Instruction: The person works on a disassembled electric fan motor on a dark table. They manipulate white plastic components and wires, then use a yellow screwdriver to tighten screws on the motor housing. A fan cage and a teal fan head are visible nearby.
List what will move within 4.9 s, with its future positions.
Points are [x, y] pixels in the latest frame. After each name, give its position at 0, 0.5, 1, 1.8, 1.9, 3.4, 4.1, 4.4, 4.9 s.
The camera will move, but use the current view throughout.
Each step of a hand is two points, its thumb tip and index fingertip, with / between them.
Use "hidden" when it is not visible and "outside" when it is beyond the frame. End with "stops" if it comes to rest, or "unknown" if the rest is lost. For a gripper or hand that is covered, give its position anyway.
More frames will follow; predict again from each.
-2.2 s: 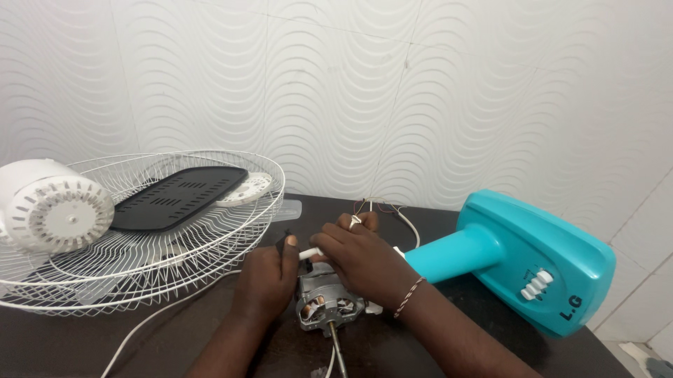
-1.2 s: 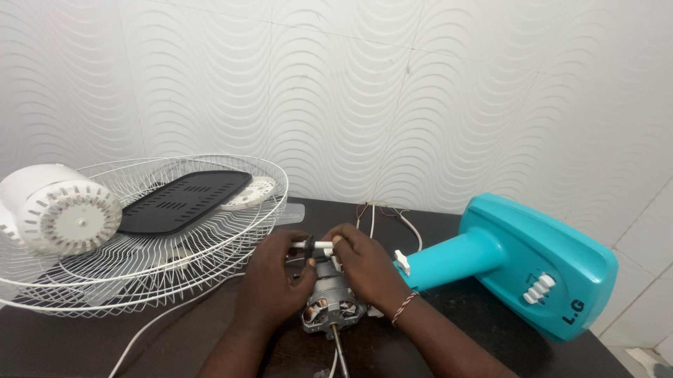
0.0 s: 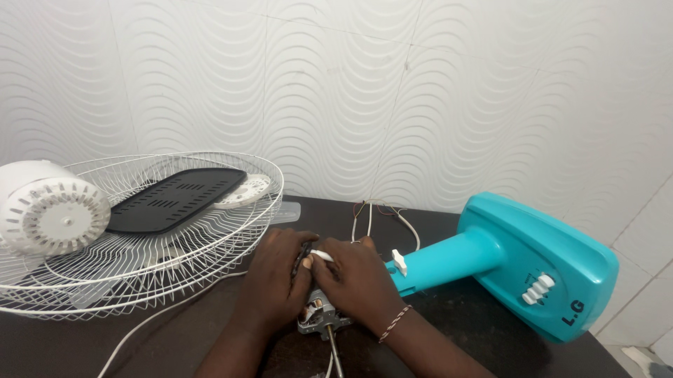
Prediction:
white plastic pin with round head: [320, 254] [316, 249] [324, 238] [322, 235] [323, 233] [323, 238] stops
left hand: [308, 261]/[310, 240] [311, 268]/[311, 233] [313, 251]/[306, 235] [298, 249]/[302, 231] [298, 251]/[302, 233] [301, 253]/[301, 250] [299, 251]/[298, 255] [303, 247]/[295, 255] [299, 257]/[301, 245]
right hand: [311, 262]/[319, 260] [324, 256]/[324, 254] [327, 248]/[329, 232] [331, 236]/[324, 230] [331, 233]/[326, 229] [335, 230]/[335, 242] [336, 233]/[336, 234] [334, 234]/[335, 232] [339, 227]/[346, 246]

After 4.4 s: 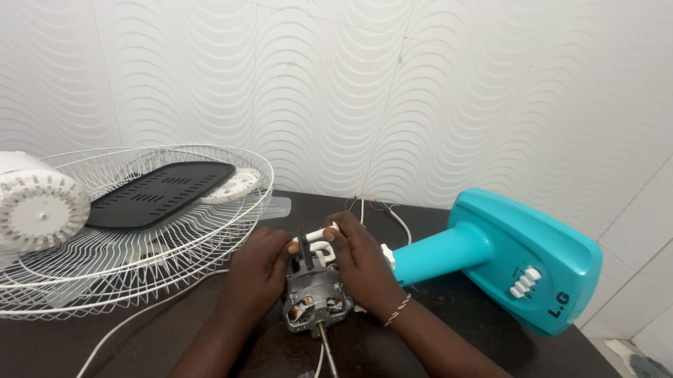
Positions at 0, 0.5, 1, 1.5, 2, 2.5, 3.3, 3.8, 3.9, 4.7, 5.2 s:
white plastic pin with round head: [316, 234] [318, 237] [320, 238] [311, 237] [342, 223] [315, 235] [306, 238] [304, 242] [306, 243] stops
left hand: [294, 244]/[286, 252] [290, 255]/[292, 243] [303, 252]/[296, 240] [297, 250]/[294, 236] [312, 264]/[301, 251] [295, 250]/[288, 216] [296, 246]/[299, 233] [302, 250]/[302, 237] [298, 248]/[302, 233] [293, 261]/[298, 235] [298, 253]/[297, 232]
right hand: [326, 231]/[327, 229] [331, 224]/[338, 243] [338, 222]/[344, 249] [341, 226]/[338, 243] [349, 216]/[342, 215] [319, 244]/[315, 230] [314, 246]/[314, 218] [317, 252]/[320, 245] [318, 252]/[319, 246] [315, 258]/[310, 239] [321, 255]/[323, 242]

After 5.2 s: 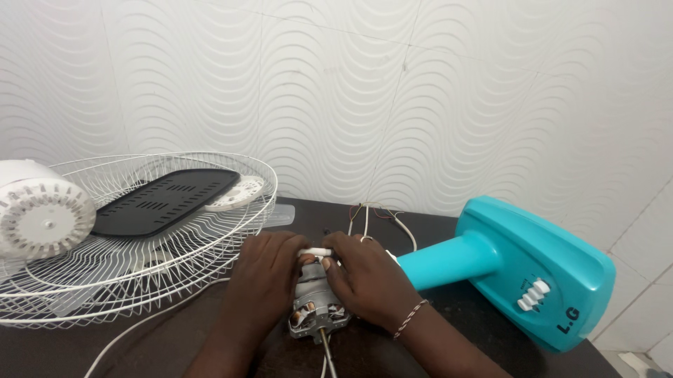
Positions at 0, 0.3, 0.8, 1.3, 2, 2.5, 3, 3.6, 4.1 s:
white plastic pin with round head: [316, 252] [311, 257] [321, 257] [328, 269] [388, 312] [383, 316] [387, 313] [395, 310] [394, 312]
left hand: [303, 263]/[302, 241] [306, 257]/[299, 247] [311, 245]/[298, 262] [319, 257]/[302, 269] [365, 325]/[377, 294] [370, 322]/[371, 305] [366, 318]/[378, 302] [385, 311]/[378, 306] [391, 311]/[372, 308]
right hand: [326, 265]/[328, 251] [326, 270]/[327, 257] [330, 272]/[334, 264] [338, 280]/[341, 269] [397, 326]/[390, 308] [396, 335]/[394, 330] [399, 329]/[396, 329] [397, 322]/[387, 294] [396, 325]/[392, 306]

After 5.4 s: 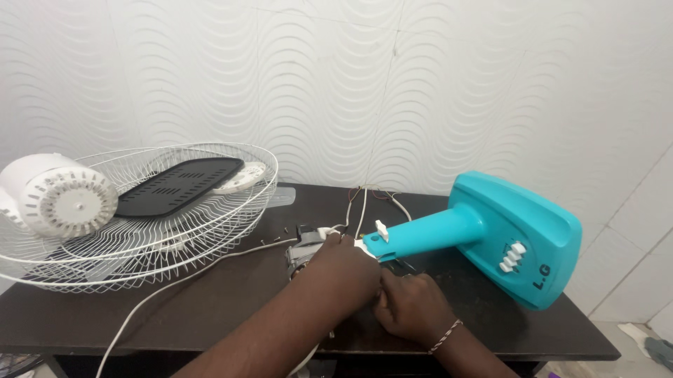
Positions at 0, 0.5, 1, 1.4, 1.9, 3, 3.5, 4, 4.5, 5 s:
white plastic pin with round head: hidden hidden hidden [384, 277] [379, 271] stops
left hand: [371, 291]/[359, 285] [369, 278]/[362, 277] [373, 280]/[366, 282] [373, 277]/[374, 269] [373, 274]/[374, 244] [368, 282]/[376, 260] [367, 283]/[379, 244] [364, 279]/[372, 261] [357, 276]/[359, 260] [373, 284]/[366, 243]
right hand: [379, 293]/[383, 285] [386, 285]/[381, 266] [386, 286]/[385, 275] [388, 287]/[383, 267] [384, 283]/[383, 267] [387, 281]/[388, 267] [388, 283]/[389, 269] [388, 283]/[389, 266] stops

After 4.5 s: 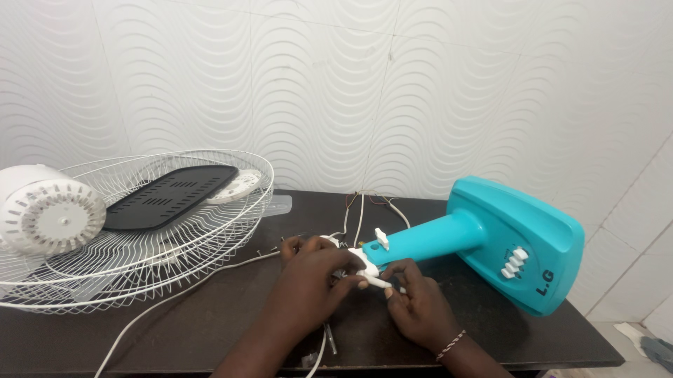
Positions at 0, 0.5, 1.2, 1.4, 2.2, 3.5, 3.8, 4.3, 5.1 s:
white plastic pin with round head: [373, 280] [375, 280] [373, 279] [373, 280] [372, 280] [375, 277] [381, 280] [374, 278] [306, 245]
left hand: [357, 285]/[358, 268] [374, 294]/[366, 252] [365, 289]/[368, 270] [375, 294]/[366, 244] [366, 298]/[367, 271] [357, 281]/[373, 271] [357, 285]/[374, 273] [357, 287]/[366, 272] [300, 257]/[303, 239]

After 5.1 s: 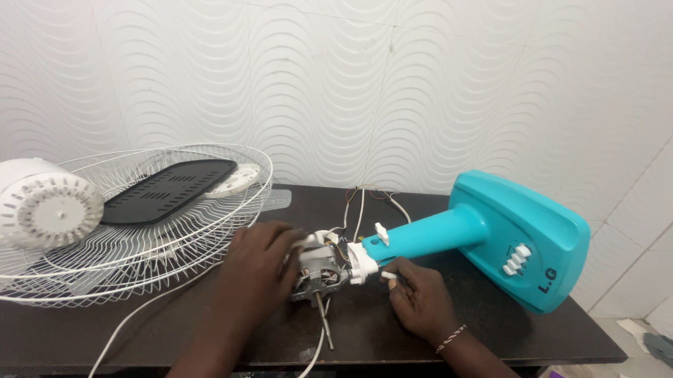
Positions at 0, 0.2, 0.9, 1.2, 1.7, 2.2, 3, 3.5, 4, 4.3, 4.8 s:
white plastic pin with round head: [305, 242] [273, 245] [273, 269] hidden hidden hidden [267, 267] stops
grey metal fan motor: [319, 271] [319, 271] [319, 271] [312, 270] [311, 270] [314, 270] [339, 262] [356, 265] [357, 267] [360, 267] [365, 264]
teal fan base with neck: [498, 237] [498, 237] [498, 237] [498, 237] [498, 237] [488, 234] [477, 196] [457, 177] [433, 174] [431, 182] [430, 179]
black tool with white plastic piece: [389, 276] [388, 276] [385, 273] [387, 271] [451, 253] [446, 257] [453, 231] [440, 213] [420, 215] [421, 222] [437, 233]
left hand: [299, 253]/[302, 236] [270, 255]/[269, 247] [273, 278]/[279, 248] [288, 303]/[288, 245] [315, 288]/[292, 252] [327, 294]/[301, 236] [361, 287]/[319, 232] [382, 284]/[337, 234] [385, 285]/[333, 244] [386, 288]/[337, 249] [390, 285]/[340, 240]
right hand: [392, 282]/[389, 281] [391, 282]/[388, 279] [386, 285]/[384, 271] [388, 286]/[388, 269] [448, 246]/[447, 251] [454, 232]/[445, 256] [447, 200]/[451, 217] [436, 184]/[435, 201] [415, 188]/[419, 207] [415, 197]/[418, 217] [447, 220]/[426, 222]

